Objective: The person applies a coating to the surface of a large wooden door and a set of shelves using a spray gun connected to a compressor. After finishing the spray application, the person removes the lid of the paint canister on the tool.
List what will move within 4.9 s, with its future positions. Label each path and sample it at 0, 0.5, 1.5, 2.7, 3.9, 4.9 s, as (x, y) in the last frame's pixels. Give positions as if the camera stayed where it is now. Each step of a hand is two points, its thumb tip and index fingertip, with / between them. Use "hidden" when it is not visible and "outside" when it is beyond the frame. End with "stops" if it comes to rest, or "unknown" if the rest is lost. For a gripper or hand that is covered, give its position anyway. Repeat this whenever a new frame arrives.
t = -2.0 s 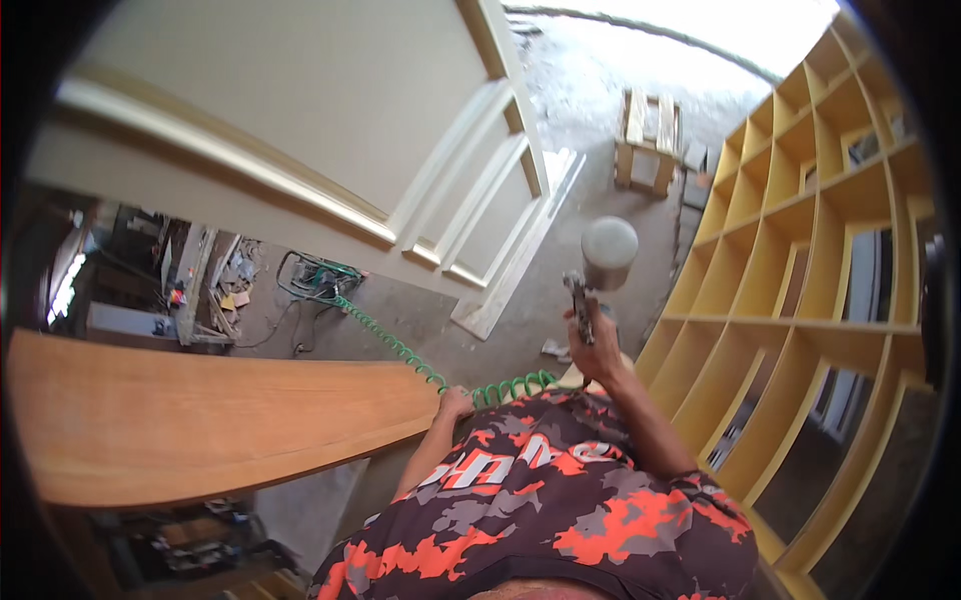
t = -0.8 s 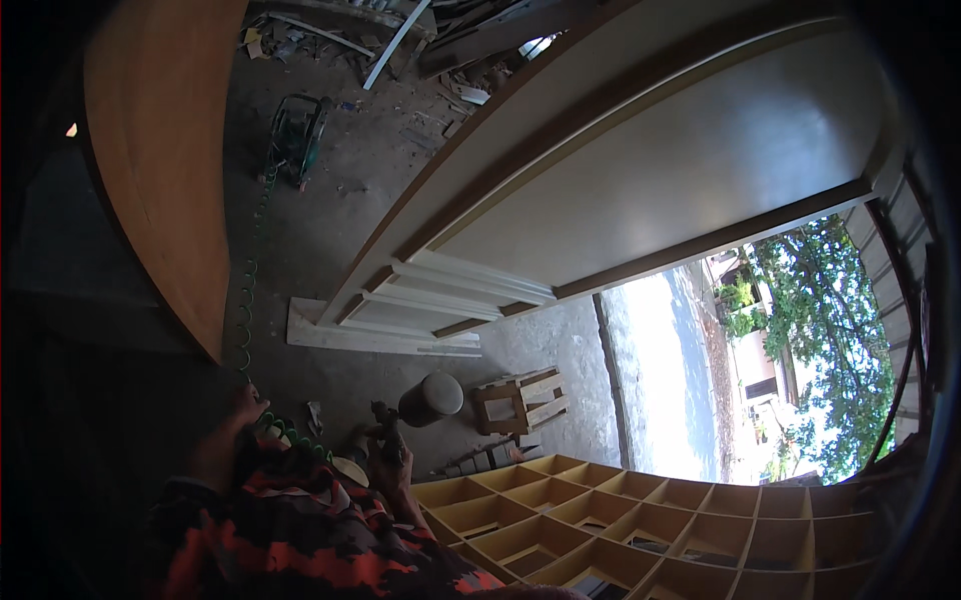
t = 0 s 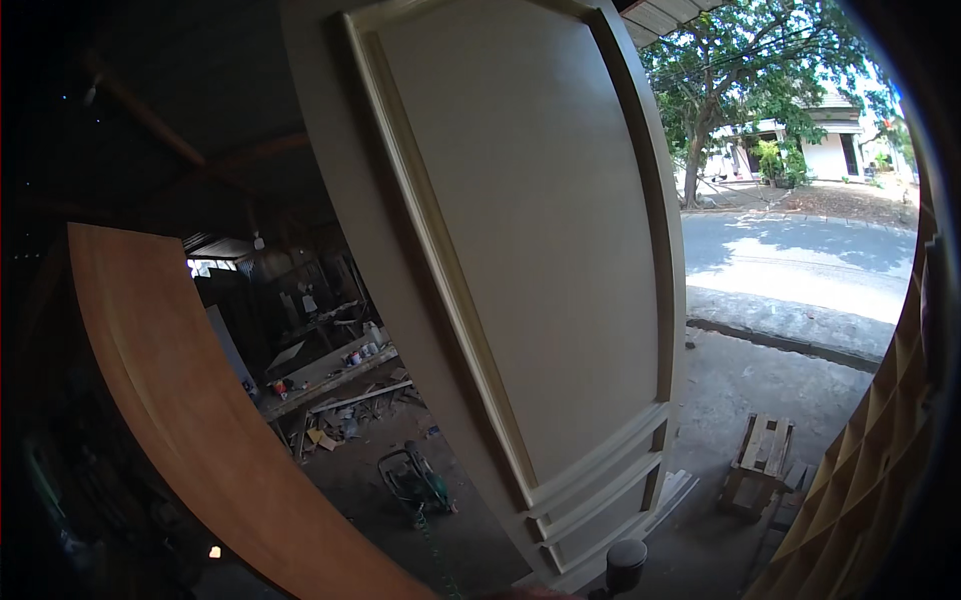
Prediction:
metal spray gun with paint cup: (622, 574) (645, 567) (636, 576) (660, 530) (695, 365) (713, 333)
green coiled air hose: (438, 562) (444, 575) outside outside outside outside
right hand: outside outside/(611, 589) outside (641, 557)/(637, 564) (688, 386)/(689, 396) (704, 350)/(706, 365)

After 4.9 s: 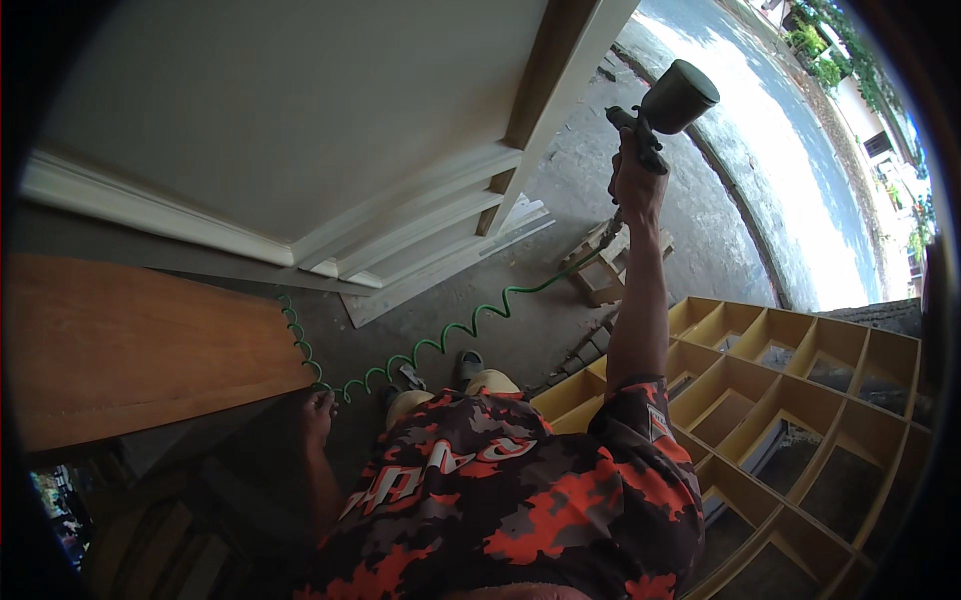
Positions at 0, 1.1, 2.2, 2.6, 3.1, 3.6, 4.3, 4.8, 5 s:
metal spray gun with paint cup: (652, 120) (414, 192) (214, 319) (256, 290) (385, 219) (533, 154) (663, 123) (698, 112) (690, 114)
green coiled air hose: (339, 393) (303, 404) (283, 413) (293, 409) (300, 403) (316, 398) (338, 389) stops
left hand: (330, 393)/(332, 397) (300, 402)/(301, 408) (284, 409)/(283, 412) (291, 405)/(290, 407) (300, 399)/(300, 404) (312, 394)/(313, 401) (330, 390)/(332, 396) stops
right hand: (622, 132)/(614, 152) (381, 240)/(393, 250) (214, 378)/(228, 372) (244, 348)/(267, 354) (350, 277)/(376, 292) (496, 199)/(490, 204) (636, 139)/(623, 151) (670, 120)/(659, 144) (662, 124)/(653, 151)

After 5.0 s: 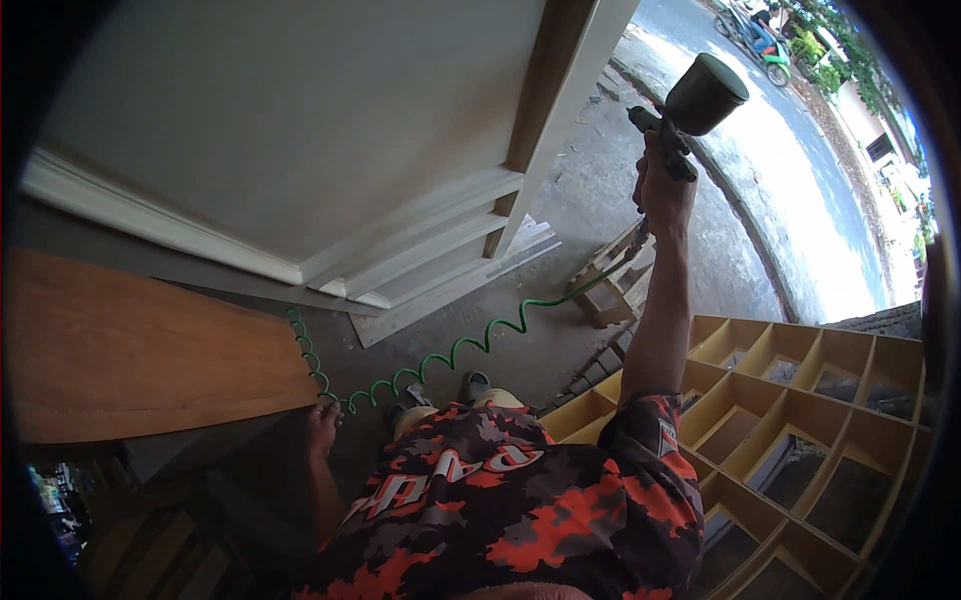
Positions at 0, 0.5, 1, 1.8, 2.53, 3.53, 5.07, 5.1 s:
metal spray gun with paint cup: (676, 122) (617, 138) (511, 160) (288, 278) (199, 349) (482, 204) (708, 120) (704, 120)
green coiled air hose: (344, 405) (329, 410) (310, 418) (288, 421) (291, 424) (313, 416) (342, 411) (343, 410)
left hand: (335, 402)/(338, 408) (320, 409)/(323, 414) (304, 416)/(307, 420) (284, 415)/(286, 420) (288, 419)/(289, 424) (306, 411)/(309, 417) (332, 410)/(333, 413) (332, 410)/(333, 413)
right hand: (649, 134)/(641, 161) (585, 157)/(581, 186) (476, 196)/(478, 217) (270, 332)/(293, 344) (206, 407)/(224, 397) (436, 261)/(449, 273) (678, 127)/(668, 153) (676, 127)/(665, 154)

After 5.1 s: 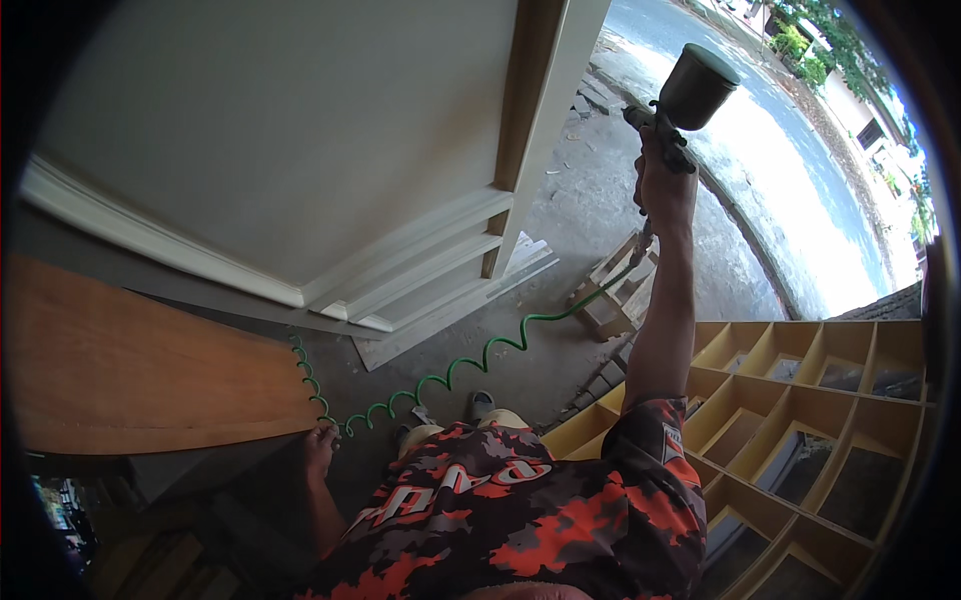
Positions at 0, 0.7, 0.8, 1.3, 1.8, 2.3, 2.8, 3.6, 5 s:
metal spray gun with paint cup: (671, 120) (564, 143) (544, 151) (412, 206) (282, 293) (217, 353) (246, 337) (394, 231) (612, 193)
green coiled air hose: (344, 427) (321, 433) (317, 435) (302, 444) (288, 444) (288, 448) (293, 447) (307, 435) (353, 411)
left hand: (334, 427)/(334, 431) (312, 433)/(314, 436) (309, 433)/(312, 436) (295, 441)/(298, 444) (283, 439)/(286, 443) (284, 441)/(286, 445) (288, 442)/(290, 444) (302, 428)/(304, 432) (343, 408)/(346, 413)
right hand: (644, 130)/(636, 158) (534, 179)/(529, 201) (512, 190)/(509, 213) (380, 259)/(390, 274) (267, 350)/(284, 359) (213, 403)/(226, 406) (234, 386)/(253, 391) (355, 284)/(378, 301) (600, 199)/(588, 219)

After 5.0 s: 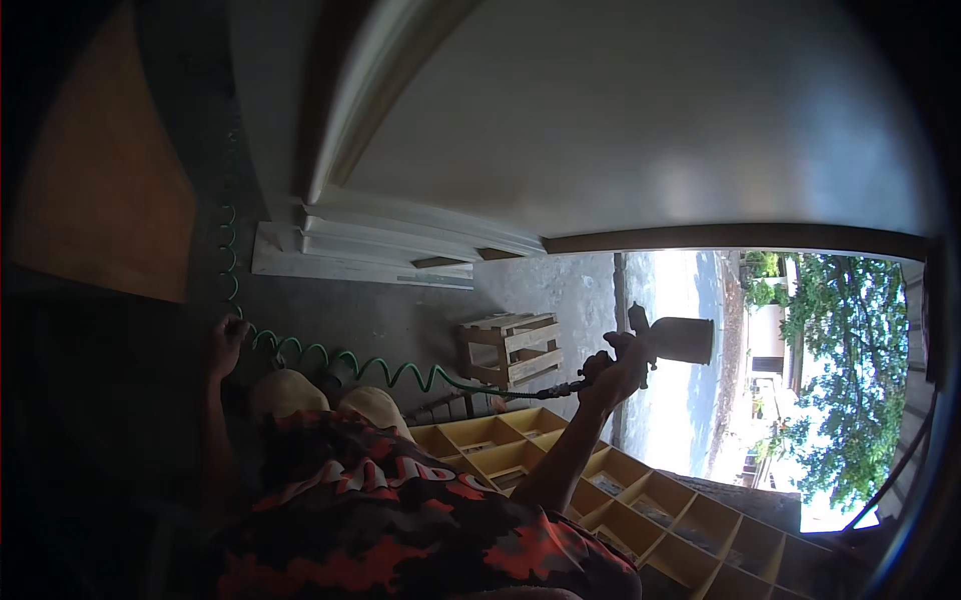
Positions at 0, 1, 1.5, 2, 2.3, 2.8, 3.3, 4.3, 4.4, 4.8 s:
metal spray gun with paint cup: (653, 340) (506, 315) (482, 257) (574, 273) (599, 285) (632, 284) (656, 299) (631, 280) (620, 276) (573, 268)
green coiled air hose: (252, 333) (203, 338) (205, 338) (220, 342) (229, 343) (243, 347) (257, 346) (223, 349) (213, 350) (184, 355)
left hand: (245, 325)/(242, 329) (201, 333)/(201, 334) (201, 336)/(201, 335) (214, 341)/(212, 339) (222, 342)/(220, 339) (237, 351)/(234, 346) (251, 353)/(247, 347) (217, 356)/(214, 348) (208, 357)/(204, 350) (181, 363)/(179, 356)
right hand: (645, 339)/(621, 338) (485, 334)/(460, 330) (457, 275)/(434, 295) (550, 279)/(531, 297) (579, 285)/(560, 304) (614, 281)/(596, 296) (646, 295)/(631, 308) (611, 280)/(594, 295) (600, 276)/(583, 293) (549, 271)/(526, 295)

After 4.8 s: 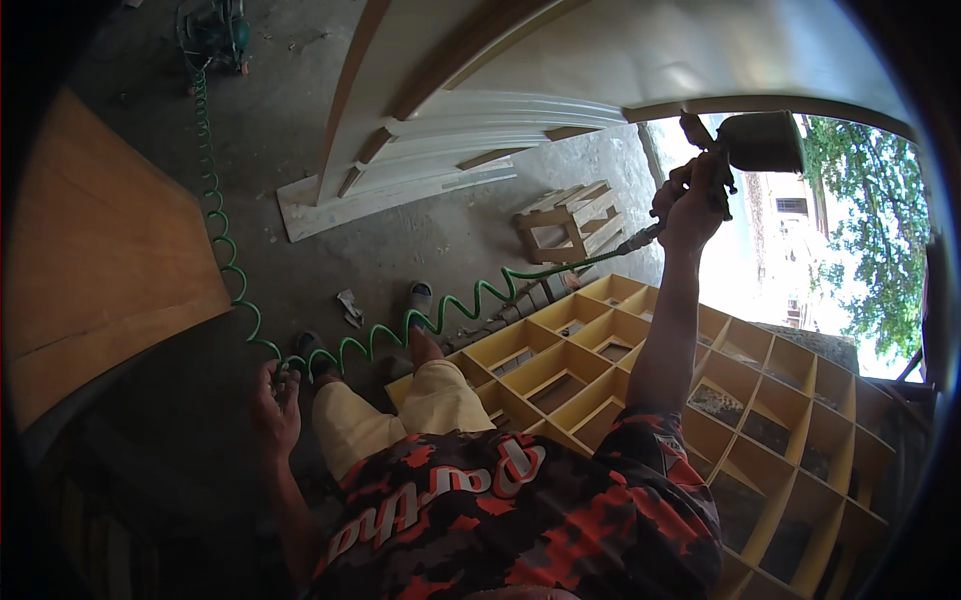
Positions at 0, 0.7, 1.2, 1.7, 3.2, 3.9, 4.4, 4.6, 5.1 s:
metal spray gun with paint cup: (725, 151) (696, 129) (649, 111) (694, 134) (751, 153) (769, 163) (759, 152) (751, 145) (736, 130)
green coiled air hose: (293, 363) (259, 381) (255, 382) (261, 375) (361, 313) (388, 305) (341, 329) (320, 342) (275, 374)
left hand: (295, 374)/(286, 367) (259, 392)/(252, 384) (254, 393)/(247, 383) (255, 385)/(250, 376) (363, 326)/(347, 317) (392, 322)/(374, 312) (344, 348)/(328, 336) (324, 360)/(308, 348) (278, 391)/(265, 377)
right hand: (704, 155)/(686, 178) (657, 150)/(635, 189) (570, 172)/(535, 218) (638, 162)/(613, 202) (733, 155)/(720, 167) (757, 156)/(745, 165) (743, 152)/(729, 164) (733, 146)/(719, 162) (713, 136)/(696, 158)

